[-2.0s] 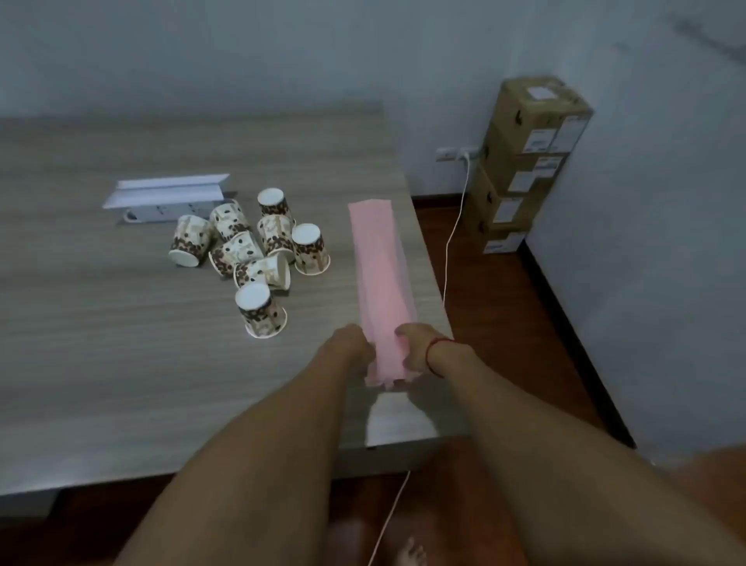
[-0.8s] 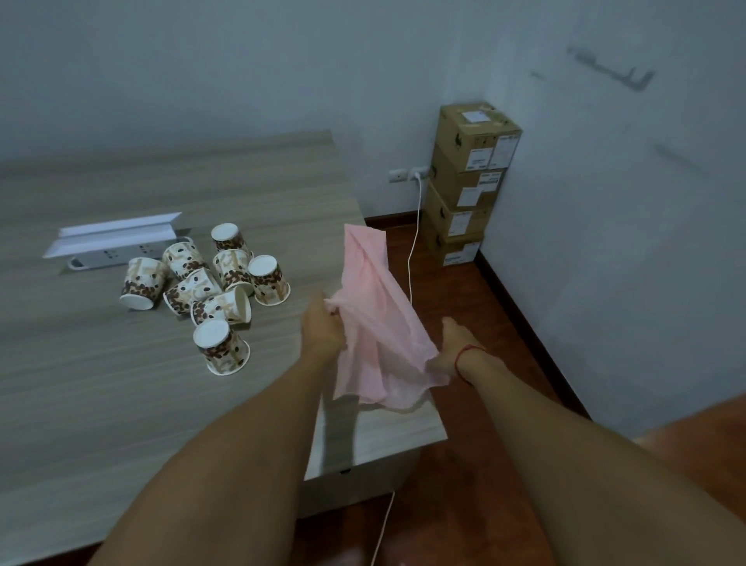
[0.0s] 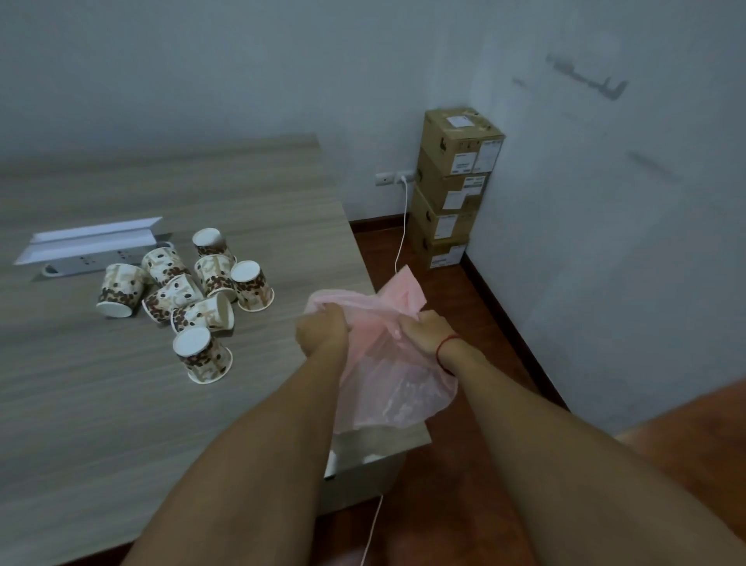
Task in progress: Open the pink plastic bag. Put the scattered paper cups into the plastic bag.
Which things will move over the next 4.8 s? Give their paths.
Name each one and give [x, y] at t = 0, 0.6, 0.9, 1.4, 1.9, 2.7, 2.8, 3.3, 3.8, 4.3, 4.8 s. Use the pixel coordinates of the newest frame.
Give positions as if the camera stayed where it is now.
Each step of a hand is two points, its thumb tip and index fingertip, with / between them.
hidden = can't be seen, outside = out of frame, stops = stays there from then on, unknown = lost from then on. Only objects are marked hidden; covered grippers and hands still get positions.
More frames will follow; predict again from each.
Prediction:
pink plastic bag: [385, 356] [406, 323] [392, 251] [364, 306] [340, 299] [343, 312] [356, 313] [342, 302] [327, 314] [330, 310] [328, 284]
patterned paper cup: [202, 355] [202, 355] [202, 355] [202, 355] [205, 359] [306, 258] [331, 262] hidden hidden hidden hidden
patterned paper cup: [251, 286] [251, 286] [251, 286] [251, 286] [251, 286] [251, 286] [251, 286] [251, 286] [261, 278] [272, 270] [326, 264]
left hand: [327, 304]/[329, 323] [401, 347]/[375, 288] [380, 256]/[366, 262] [257, 305]/[252, 299] [210, 341]/[194, 330] [280, 235]/[275, 249] [302, 237]/[298, 250] [330, 281]/[336, 300] [256, 280]/[259, 260] [277, 260]/[262, 245] [327, 244]/[315, 259]
right hand: [401, 318]/[406, 327] [497, 290]/[494, 276] [466, 230]/[459, 215] [375, 272]/[371, 276] [312, 296]/[306, 306] [366, 260]/[370, 272] [377, 242]/[378, 259] [358, 233]/[354, 250] [322, 263]/[332, 274] [343, 261]/[349, 269] [350, 218]/[341, 227]

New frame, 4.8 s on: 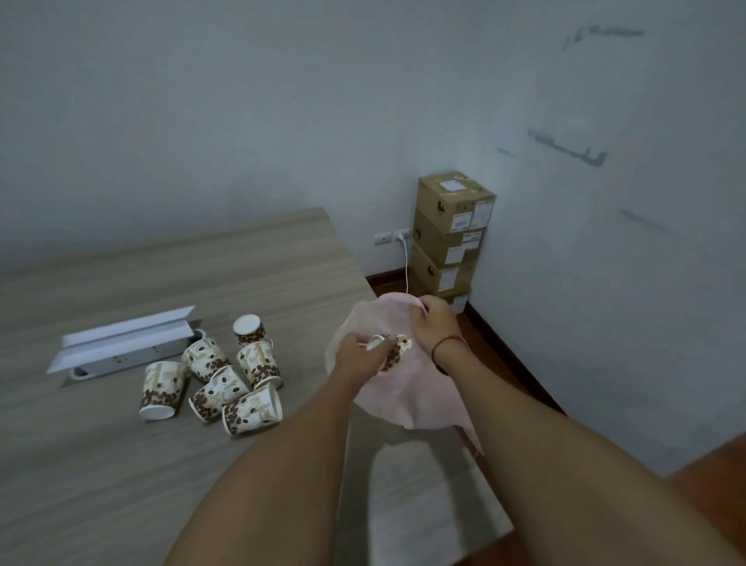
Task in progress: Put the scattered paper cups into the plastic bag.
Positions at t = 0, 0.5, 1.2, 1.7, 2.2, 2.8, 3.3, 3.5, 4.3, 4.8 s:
pink plastic bag: [402, 373] [361, 380] [370, 384] [381, 383] [356, 376] [350, 378] [341, 371] [353, 376] [346, 370] [342, 371]
patterned paper cup: [252, 411] [254, 411] [278, 411] [343, 335] hidden hidden hidden hidden hidden hidden
patterned paper cup: [259, 364] [259, 364] [259, 364] [259, 364] [259, 364] [268, 359] [290, 334] [317, 340] [308, 368] [308, 368]
left hand: [391, 332]/[374, 345] [277, 399]/[271, 380] [294, 423]/[257, 399] [348, 321]/[315, 337] [321, 337]/[315, 341] [281, 352]/[251, 348] [298, 324]/[275, 334] [321, 323]/[300, 338] [255, 322]/[239, 304] [262, 325]/[247, 311]
right hand: [415, 307]/[409, 317] [344, 330]/[348, 345] [340, 358]/[336, 372] [382, 319]/[388, 336] [363, 308]/[365, 321] [331, 324]/[327, 333] [345, 305]/[341, 316] [351, 306]/[346, 319] [316, 316]/[313, 326] [315, 320]/[311, 330]

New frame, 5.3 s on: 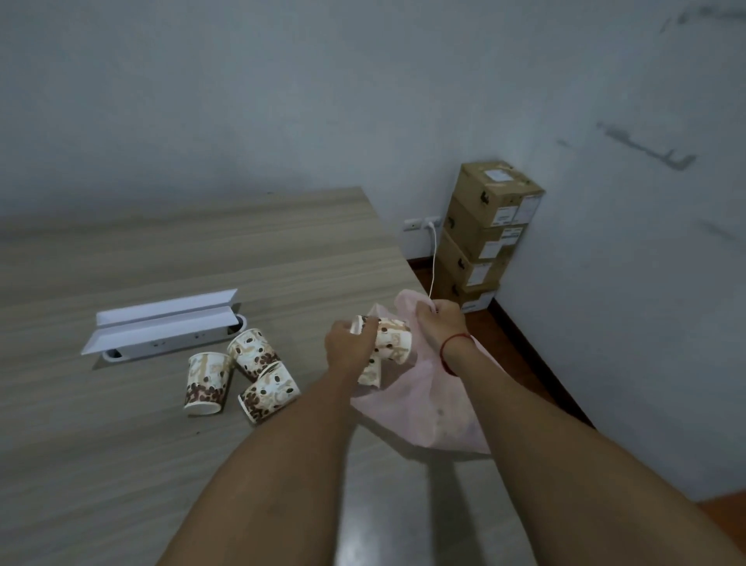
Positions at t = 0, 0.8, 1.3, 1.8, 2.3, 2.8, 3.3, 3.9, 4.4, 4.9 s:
pink plastic bag: [422, 385] [414, 374] [393, 347] [417, 308] [410, 284] [391, 341] [364, 371] [371, 374] [354, 368] [340, 361]
patterned paper cup: [269, 392] [269, 392] [269, 392] [269, 392] [269, 392] [269, 392] [269, 392] [252, 375] hidden hidden
left hand: [376, 314]/[362, 329] [355, 350]/[348, 360] [314, 317]/[302, 319] [319, 260]/[315, 258] [348, 208]/[345, 207] [305, 327]/[313, 333] [262, 398]/[262, 385] [279, 388]/[229, 380] [294, 346]/[326, 366] [222, 379]/[177, 379]
right hand: [423, 306]/[416, 318] [395, 315]/[398, 321] [431, 284]/[424, 292] [468, 226]/[473, 231] [486, 178]/[481, 188] [421, 257]/[419, 263] [341, 315]/[340, 323] [347, 316]/[343, 326] [320, 298]/[329, 312] [285, 323]/[283, 333]

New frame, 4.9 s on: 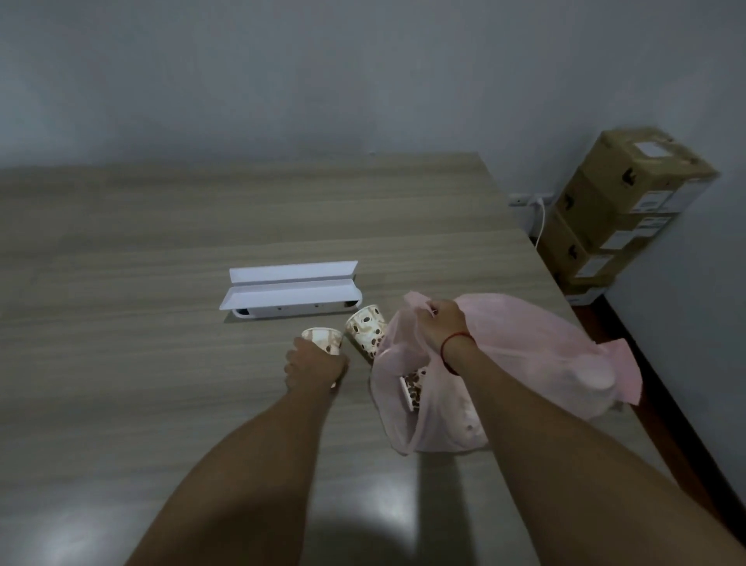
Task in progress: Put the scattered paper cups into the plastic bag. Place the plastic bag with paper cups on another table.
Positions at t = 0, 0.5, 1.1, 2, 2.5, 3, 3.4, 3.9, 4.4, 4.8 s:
pink plastic bag: [490, 368] [501, 378] [498, 365] [491, 368] [495, 371] [493, 370] [669, 395] outside hidden hidden
patterned paper cup: [322, 350] [369, 330] hidden hidden hidden hidden hidden hidden hidden hidden
patterned paper cup: [367, 329] [368, 323] [369, 317] [395, 298] hidden hidden hidden hidden hidden hidden
left hand: [349, 358]/[304, 349] [397, 338]/[353, 333] [391, 327]/[393, 336] [408, 288]/[366, 288] [392, 343]/[376, 343] [393, 331]/[392, 330] [623, 291]/[593, 303] unknown
right hand: [424, 312]/[425, 324] [451, 283]/[449, 308] [473, 268]/[460, 286] [483, 279]/[471, 295] [503, 287]/[487, 304] [518, 321]/[526, 327] outside unknown

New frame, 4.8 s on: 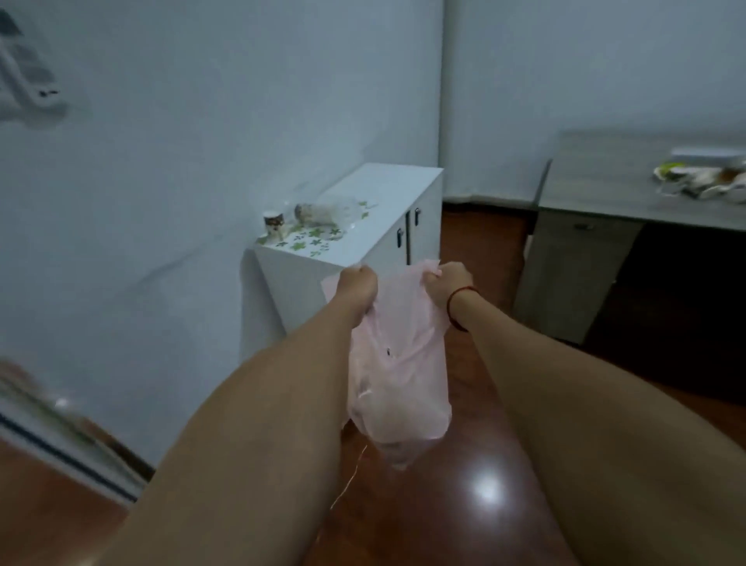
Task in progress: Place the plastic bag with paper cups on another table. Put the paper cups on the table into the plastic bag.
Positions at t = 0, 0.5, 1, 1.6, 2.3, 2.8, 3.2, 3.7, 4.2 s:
pink plastic bag: [396, 362] [585, 221] [737, 174] outside outside outside outside outside outside
left hand: [362, 268]/[372, 281] [574, 153]/[580, 166] [745, 102]/outside outside outside outside outside outside outside
right hand: [430, 270]/[431, 284] [629, 164]/[625, 176] outside outside outside outside outside outside outside

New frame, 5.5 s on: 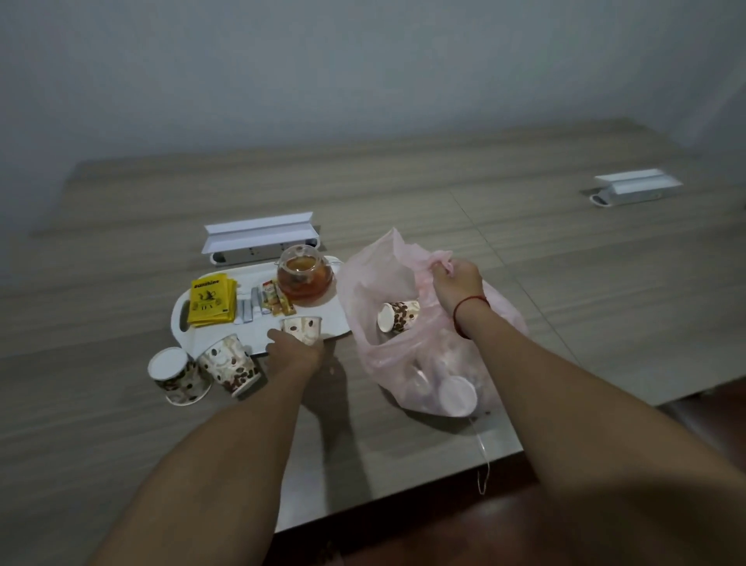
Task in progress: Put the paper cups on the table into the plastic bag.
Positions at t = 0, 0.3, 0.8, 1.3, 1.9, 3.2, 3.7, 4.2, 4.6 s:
pink plastic bag: [422, 333] [442, 334] [439, 369] [364, 388] [347, 374] [359, 373] [345, 380] [338, 385] [357, 387]
patterned paper cup: [301, 335] [331, 258] [390, 293] [283, 381] [283, 381] [283, 381] [283, 381] [283, 381] hidden
patterned paper cup: [178, 376] [178, 376] [178, 376] [178, 376] [178, 376] [178, 376] [172, 369] [209, 361] [337, 315]
left hand: [322, 338]/[276, 338] [353, 254]/[307, 258] [425, 310]/[372, 306] [257, 347]/[269, 372] [232, 340]/[214, 338] [300, 337]/[299, 340] [205, 362]/[177, 343] [199, 333]/[176, 335] [320, 297]/[311, 324]
right hand: [437, 264]/[435, 280] [456, 245]/[446, 263] [430, 245]/[417, 262] [340, 280]/[343, 305] [320, 293]/[316, 300] [344, 267]/[343, 291] [306, 306]/[305, 318] [319, 305]/[313, 320] [373, 264]/[364, 292]

